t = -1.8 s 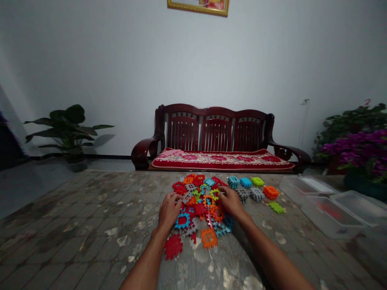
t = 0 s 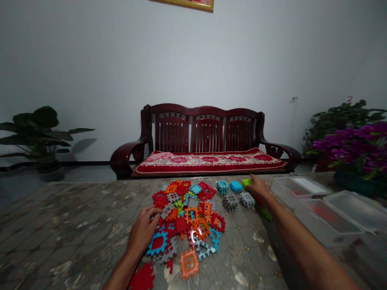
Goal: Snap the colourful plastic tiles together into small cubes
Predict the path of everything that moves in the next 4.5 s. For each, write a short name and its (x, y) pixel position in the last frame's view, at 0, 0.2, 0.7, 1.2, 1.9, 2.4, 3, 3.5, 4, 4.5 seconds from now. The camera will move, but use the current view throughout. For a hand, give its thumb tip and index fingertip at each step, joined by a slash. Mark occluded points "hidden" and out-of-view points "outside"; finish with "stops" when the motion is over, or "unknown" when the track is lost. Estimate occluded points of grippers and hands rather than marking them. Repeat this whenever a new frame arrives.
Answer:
grey plastic tile: (167, 209) (167, 209) (163, 211) (153, 206) (157, 212) (157, 212) (157, 214) (158, 215) stops
left hand: (156, 214)/(161, 213) (158, 213)/(162, 212) (158, 216)/(160, 213) (151, 210)/(153, 208) (148, 217)/(157, 211) (148, 217)/(157, 211) (150, 215)/(158, 208) (149, 217)/(161, 211) stops
right hand: (249, 185)/(250, 174) (246, 183)/(244, 174) (184, 209)/(179, 209) (189, 212)/(183, 212) (175, 209)/(172, 211) (173, 215)/(171, 215) unknown

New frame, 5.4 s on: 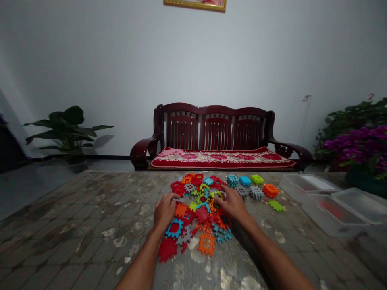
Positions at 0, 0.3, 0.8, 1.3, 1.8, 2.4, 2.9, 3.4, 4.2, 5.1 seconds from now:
lime green open-frame tile: (216, 195) (216, 195) (215, 194) (244, 185) (260, 177) stops
lime green solid tile: (193, 206) (193, 206) (193, 206) (193, 206) (193, 206) (193, 206) (193, 206) (199, 200) (209, 190) (213, 191)
right hand: (218, 198)/(219, 187) (219, 201)/(220, 189) (216, 199)/(218, 188) (242, 190)/(244, 179) (262, 180)/(266, 173) (257, 178)/(259, 172) (212, 199)/(206, 197) (193, 202)/(189, 204) (213, 185)/(208, 185) (216, 190)/(214, 196)

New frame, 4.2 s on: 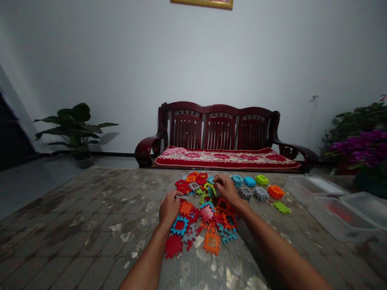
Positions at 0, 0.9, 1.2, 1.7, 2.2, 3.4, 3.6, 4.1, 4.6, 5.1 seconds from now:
lime green solid tile: (213, 189) (217, 190) (221, 192) (221, 192) (241, 177) (264, 177) stops
pile of colourful plastic tiles: (201, 210) (201, 210) (201, 210) (201, 210) (201, 210) (202, 209) (201, 210) (198, 206) (201, 204) (198, 202)
left hand: (176, 199)/(182, 196) (176, 199)/(182, 196) (176, 199)/(182, 196) (176, 199)/(182, 196) (175, 198)/(181, 196) (180, 198)/(183, 192) (186, 200)/(183, 190) (196, 243)/(191, 214) (201, 207)/(204, 202) (225, 281)/(229, 243)
right hand: (218, 185)/(212, 184) (220, 190)/(218, 195) (226, 188)/(222, 185) (225, 198)/(222, 187) (241, 182)/(242, 177) (227, 222)/(226, 199) (223, 240)/(223, 203) (218, 220)/(222, 198) (212, 197)/(210, 192) (223, 207)/(220, 197)

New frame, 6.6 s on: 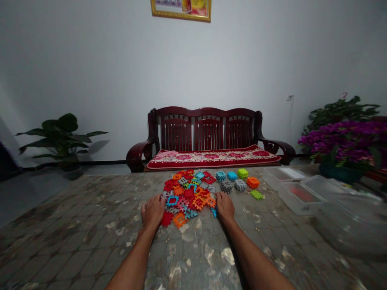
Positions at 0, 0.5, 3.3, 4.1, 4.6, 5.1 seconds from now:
orange open-frame tile: (210, 201) (210, 201) (210, 201) (218, 198) (243, 179) (253, 179)

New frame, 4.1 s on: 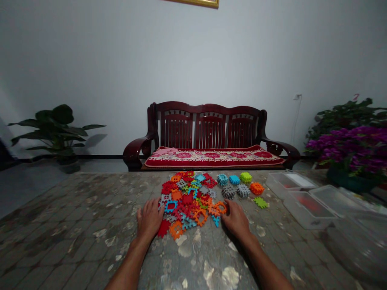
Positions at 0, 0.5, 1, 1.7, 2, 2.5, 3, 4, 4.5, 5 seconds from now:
orange open-frame tile: (220, 208) (248, 187) (258, 185) (254, 184) (255, 186) (255, 186) (255, 186) (255, 186) (255, 186) hidden
orange open-frame tile: (201, 217) (201, 217) (201, 217) (201, 217) (201, 217) (196, 217) (201, 207) (202, 190) (208, 186) (258, 184)
right hand: (224, 214)/(223, 201) (244, 193)/(250, 183) (259, 189)/(265, 180) (249, 187)/(249, 180) (217, 210)/(212, 201) (203, 222)/(196, 213) (204, 207)/(202, 204) (204, 194)/(203, 187) (211, 192)/(210, 181) (261, 186)/(265, 178)

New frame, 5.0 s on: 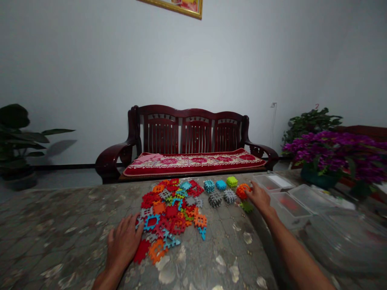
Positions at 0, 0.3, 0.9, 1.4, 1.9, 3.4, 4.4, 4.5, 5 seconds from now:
orange perforated tile: (200, 220) (200, 220) (200, 220) hidden hidden (190, 210) stops
right hand: (247, 190)/(250, 182) (246, 190)/(249, 183) (235, 190)/(234, 184) (190, 229)/(183, 217) (187, 224)/(185, 217) (195, 213)/(191, 200) (195, 215)/(191, 205) stops

